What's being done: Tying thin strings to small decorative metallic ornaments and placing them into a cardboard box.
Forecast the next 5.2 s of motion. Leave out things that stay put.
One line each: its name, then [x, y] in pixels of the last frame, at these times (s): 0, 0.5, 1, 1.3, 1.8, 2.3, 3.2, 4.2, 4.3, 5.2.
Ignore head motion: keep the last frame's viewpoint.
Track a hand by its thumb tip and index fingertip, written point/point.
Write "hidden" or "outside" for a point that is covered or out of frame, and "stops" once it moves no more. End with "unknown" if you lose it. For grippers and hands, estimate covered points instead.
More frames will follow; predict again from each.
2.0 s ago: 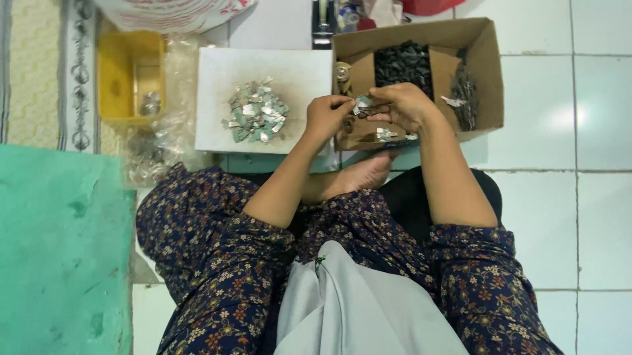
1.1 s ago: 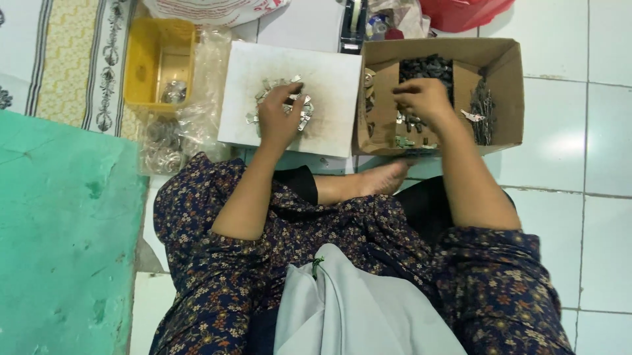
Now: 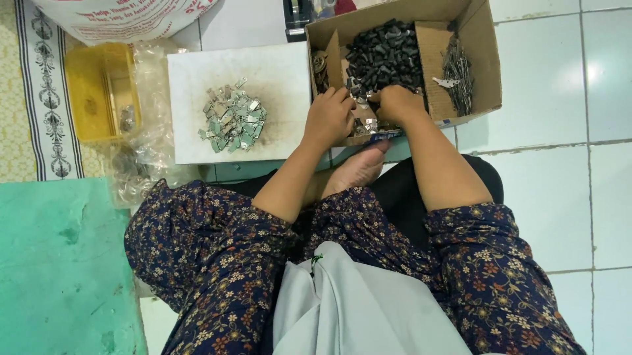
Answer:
left hand: [348, 111]/[351, 110] [349, 109]/[353, 104] [352, 107]/[355, 102] [353, 109]/[355, 99] [351, 110]/[355, 99] [351, 110]/[355, 101] [354, 107]/[357, 101] [356, 113]/[359, 108] [360, 113]/[362, 109] [369, 119]/[371, 121]
right hand: [377, 113]/[373, 102] [370, 101]/[366, 90] [361, 102]/[360, 91] [374, 69]/[375, 47] [367, 100]/[367, 91] [366, 74]/[365, 52] [361, 99]/[358, 86] [374, 134]/[377, 120] [372, 138]/[377, 123] [388, 126]/[389, 122]

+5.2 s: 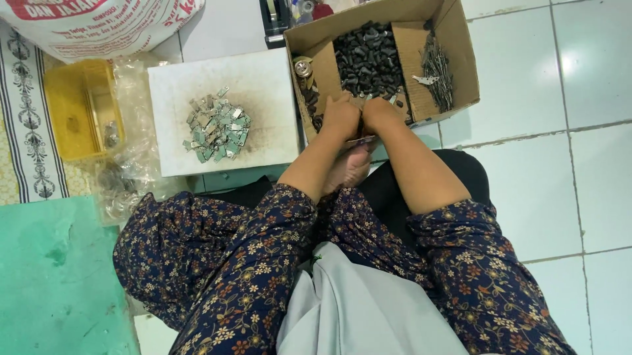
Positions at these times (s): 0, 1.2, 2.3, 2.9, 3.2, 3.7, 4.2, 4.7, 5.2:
bunch of small silver metal plates: hidden [370, 107] [365, 98] [247, 131] [212, 132] hidden hidden hidden hidden
left hand: [351, 120]/[353, 121] [365, 99]/[363, 94] [357, 92]/[351, 85] [238, 126]/[236, 119] [198, 131]/[198, 120] [203, 120]/[200, 110] [385, 104]/[387, 96] [375, 127]/[375, 115] [370, 127]/[371, 121]
right hand: [370, 125]/[371, 121] [370, 102]/[371, 100] [371, 85]/[370, 90] [247, 130]/[249, 122] [219, 134]/[218, 123] [357, 99]/[359, 88] [393, 138]/[396, 129] [399, 119]/[399, 108] [398, 111]/[397, 114]

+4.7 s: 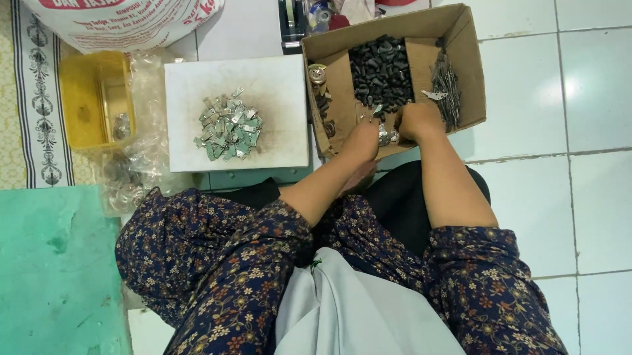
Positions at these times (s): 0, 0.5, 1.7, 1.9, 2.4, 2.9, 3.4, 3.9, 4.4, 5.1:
bunch of small silver metal plates: [387, 135] [383, 138] [380, 138] [379, 138] [378, 139] [379, 132] [379, 121] [382, 118] [375, 122] [232, 122]
left hand: [374, 139]/[375, 128] [369, 139]/[370, 134] [367, 143]/[368, 142] [367, 144]/[368, 141] [367, 144]/[367, 141] [373, 138]/[376, 135] [370, 113]/[368, 111] [377, 112]/[372, 106] [379, 109]/[370, 102] [232, 125]/[222, 117]
right hand: [398, 134]/[399, 122] [398, 126]/[397, 129] [386, 145]/[386, 134] [387, 142]/[383, 136] [383, 142]/[381, 139] [385, 144]/[389, 134] [385, 119]/[385, 112] [386, 112]/[386, 108] [379, 114]/[381, 106] [246, 130]/[244, 117]

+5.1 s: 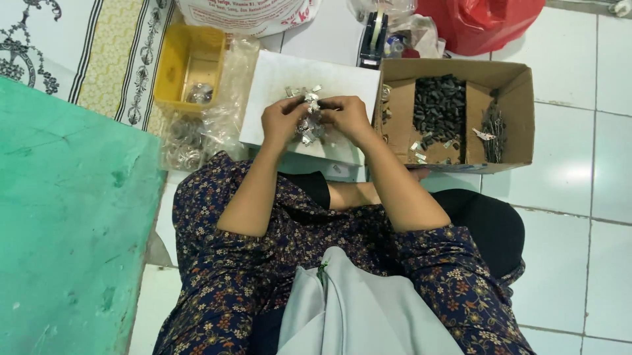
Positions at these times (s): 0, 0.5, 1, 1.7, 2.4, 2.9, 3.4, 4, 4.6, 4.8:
open cardboard box: [454, 112] [454, 112] [439, 110] stops
few small silver metal plates: hidden hidden hidden hidden hidden [430, 143] [430, 142] [433, 140] [434, 136] [435, 129]
left hand: [310, 105]/[302, 98] [322, 94]/[323, 83] [416, 179]/[421, 171] [408, 151]/[410, 144] [410, 157]/[407, 148] [416, 157]/[413, 158] [419, 154]/[416, 153] [423, 146]/[419, 141] [425, 144]/[424, 140] [430, 122]/[427, 118]
right hand: [317, 115]/[318, 103] [428, 122]/[428, 113] [438, 165]/[441, 159] [438, 148]/[436, 152] [437, 152]/[435, 153] [432, 137]/[434, 133] [433, 134]/[436, 131] [432, 133]/[438, 129] [436, 130]/[440, 125] [441, 123]/[444, 119]

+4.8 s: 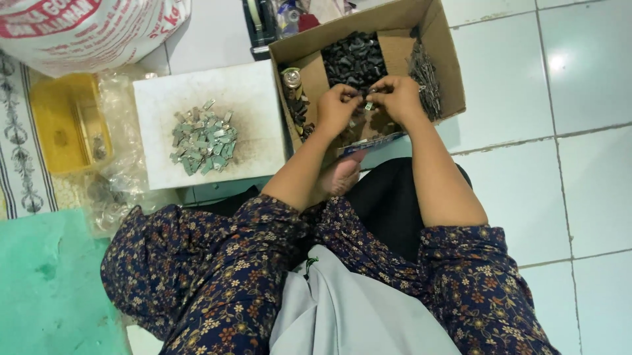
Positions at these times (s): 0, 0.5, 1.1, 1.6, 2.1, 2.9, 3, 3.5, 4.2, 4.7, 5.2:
few small silver metal plates: [367, 105] [281, 138] hidden hidden hidden hidden hidden hidden hidden hidden hidden
left hand: [359, 98]/[356, 93] [275, 137]/[275, 131] [167, 152]/[156, 139] [324, 150]/[325, 137] [351, 173]/[351, 165] [361, 133]/[361, 135] [361, 133]/[361, 135] [357, 136]/[358, 134] [343, 114]/[343, 109] [347, 117]/[348, 112] [350, 118]/[350, 117]
right hand: [370, 97]/[373, 90] [278, 131]/[285, 120] [236, 133]/[231, 114] [374, 146]/[371, 141] [380, 120]/[380, 112] [388, 114]/[387, 121] [388, 115]/[387, 123] [381, 121]/[381, 115] [388, 106]/[388, 108] [385, 103]/[386, 103] [388, 106]/[390, 108]

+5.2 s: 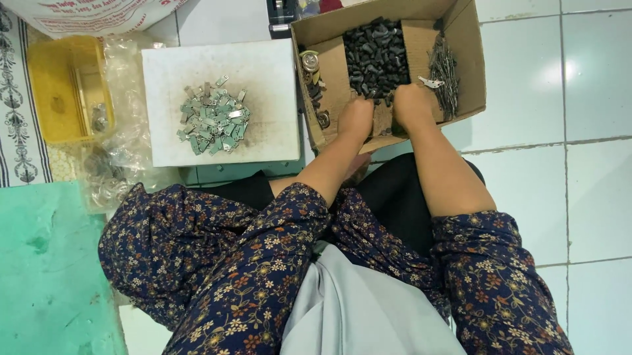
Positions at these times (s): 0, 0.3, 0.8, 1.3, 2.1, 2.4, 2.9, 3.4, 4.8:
few small silver metal plates: hidden hidden hidden hidden hidden [380, 100] [372, 97] [369, 94] [345, 79]
left hand: [364, 112]/[365, 111] [365, 110]/[366, 109] [367, 111]/[368, 109] [365, 115]/[367, 109] [375, 108]/[376, 99] [376, 89]/[376, 91] [370, 80]/[374, 86] [360, 78]/[371, 83] [350, 78]/[340, 78]
right hand: [404, 103]/[406, 105] [395, 111]/[397, 108] [394, 111]/[398, 106] [400, 106]/[403, 100] [401, 84]/[401, 77] [383, 91]/[385, 83] [399, 101]/[401, 96] [397, 100]/[398, 100] [366, 103]/[370, 106]

